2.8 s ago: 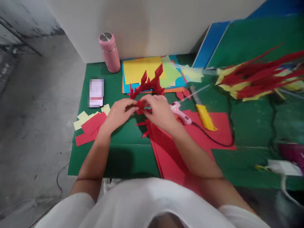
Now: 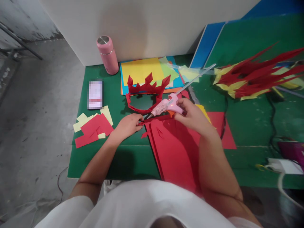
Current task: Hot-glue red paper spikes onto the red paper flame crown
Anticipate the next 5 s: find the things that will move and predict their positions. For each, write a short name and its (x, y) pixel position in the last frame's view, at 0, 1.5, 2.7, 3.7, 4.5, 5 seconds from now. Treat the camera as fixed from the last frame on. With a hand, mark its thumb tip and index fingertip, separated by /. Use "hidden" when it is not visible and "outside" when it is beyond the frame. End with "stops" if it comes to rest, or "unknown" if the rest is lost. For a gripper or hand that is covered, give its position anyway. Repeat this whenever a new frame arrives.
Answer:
pink hot glue gun: (167, 106) (168, 103) (170, 103) (165, 111) (162, 115) (162, 115)
small red paper spike: (141, 123) (144, 115) (141, 112) (138, 103) (143, 110) (144, 111)
left hand: (140, 126)/(143, 123) (141, 110)/(139, 115) (139, 107)/(136, 113) (135, 100)/(135, 105) (141, 105)/(142, 111) (133, 111)/(133, 117)
right hand: (173, 114)/(173, 107) (166, 111)/(173, 110) (169, 110)/(179, 111) (164, 115)/(175, 116) (146, 107)/(143, 109) (145, 108)/(146, 109)

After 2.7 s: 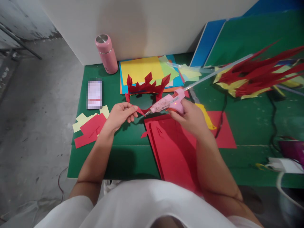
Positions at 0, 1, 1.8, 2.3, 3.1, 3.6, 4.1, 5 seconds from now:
pink hot glue gun: (170, 103) (165, 111) (162, 114) stops
small red paper spike: (141, 111) (137, 103) (143, 110) (143, 111) (152, 92) (146, 100) (144, 101) (143, 101)
left hand: (138, 107)/(136, 113) (134, 99)/(134, 104) (140, 105)/(141, 110) (133, 110)/(132, 117) (139, 102)/(136, 104) (143, 104)/(139, 103) stops
right hand: (169, 109)/(179, 111) (164, 115)/(175, 116) (145, 106)/(142, 108) (145, 107)/(146, 108) (155, 92)/(157, 93) (149, 98)/(151, 99) (147, 99)/(150, 102) (146, 100)/(149, 102)

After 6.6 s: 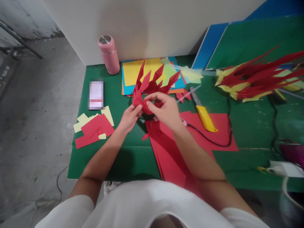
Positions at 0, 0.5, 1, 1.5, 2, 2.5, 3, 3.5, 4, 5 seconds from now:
pink hot glue gun: (165, 117) (165, 117) (165, 117) (165, 117) (165, 117) (165, 117) (165, 117) (169, 116) (170, 114) (174, 102)
large red paper spike: (180, 97) (180, 97) (180, 97) (180, 95) (180, 96) (190, 99) (150, 116) (138, 110) (136, 104) (141, 107)
large red paper spike: (187, 95) (187, 95) (185, 95) (185, 94) (189, 94) (193, 94) (151, 118) (140, 118) (143, 124) (143, 124)
left hand: (144, 103)/(140, 106) (141, 103)/(138, 105) (131, 101)/(129, 98) (129, 104)/(127, 98) (124, 102)/(119, 98) (122, 100)/(118, 96) (156, 120)/(151, 106) (143, 111)/(145, 105) (138, 107)/(143, 98) (142, 100)/(134, 104)
right hand: (148, 102)/(144, 101) (147, 102)/(143, 101) (182, 85)/(177, 83) (175, 96)/(185, 91) (180, 98)/(183, 97) (194, 105)/(196, 100) (158, 117)/(157, 118) (168, 119)/(179, 122) (175, 122)/(179, 119) (167, 113)/(177, 109)

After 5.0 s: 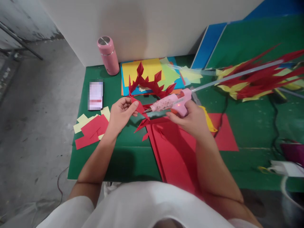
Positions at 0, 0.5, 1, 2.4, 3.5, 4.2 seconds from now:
pink hot glue gun: (173, 102) (172, 102) (173, 102) (174, 103) (175, 102) (166, 113)
large red paper spike: (140, 108) (140, 108) (139, 108) (134, 105) (127, 97) (129, 98)
left hand: (141, 101)/(133, 104) (142, 100)/(133, 105) (141, 99)/(132, 104) (132, 94)/(125, 101) (122, 90)/(121, 93) (125, 93)/(125, 92)
right hand: (167, 113)/(176, 109) (168, 113)/(179, 111) (170, 113)/(179, 112) (172, 114)/(177, 113) (175, 108)/(188, 114) (165, 112)/(175, 112)

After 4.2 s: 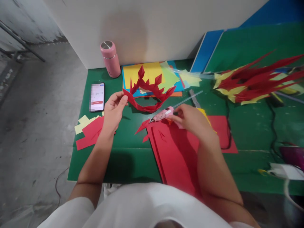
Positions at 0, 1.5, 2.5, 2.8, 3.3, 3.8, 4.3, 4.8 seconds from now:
large red paper spike: (131, 99) (137, 100) stops
left hand: (127, 94)/(126, 93) (136, 108)/(132, 104) (133, 104)/(132, 100) (100, 102)/(98, 97) (133, 105)/(133, 98) (135, 105)/(136, 102) stops
right hand: (166, 114)/(176, 114) (145, 99)/(141, 99) (139, 101)/(139, 102) (139, 101)/(139, 103) (140, 100)/(141, 101) (138, 101)/(138, 101) stops

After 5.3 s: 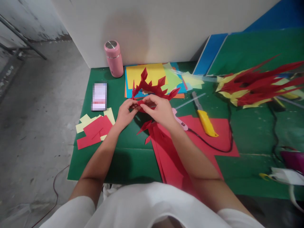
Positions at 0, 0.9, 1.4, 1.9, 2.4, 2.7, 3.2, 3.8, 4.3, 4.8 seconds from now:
pink hot glue gun: (176, 117) (176, 117) (176, 117) (176, 117) (170, 116) (169, 116) (174, 111) (182, 103) (179, 107) (179, 107)
small red paper spike: hidden hidden hidden (164, 136) (164, 136) (164, 136) (163, 136) (151, 116) (154, 117) (154, 115)
left hand: (139, 106)/(139, 106) (137, 107)/(139, 106) (137, 107)/(138, 107) (139, 110)/(139, 107) (129, 106)/(129, 100) (150, 127)/(157, 130) (165, 145)/(165, 142) (157, 115)/(154, 118) (152, 112)/(146, 112) (153, 115)/(148, 113)
right hand: (142, 105)/(141, 104) (141, 104)/(142, 104) (141, 105)/(141, 104) (159, 103)/(158, 101) (169, 123)/(175, 119) (171, 120)/(174, 120) (176, 115)/(180, 114) (175, 111)/(181, 110) (173, 113)/(177, 108) (173, 113)/(185, 116)

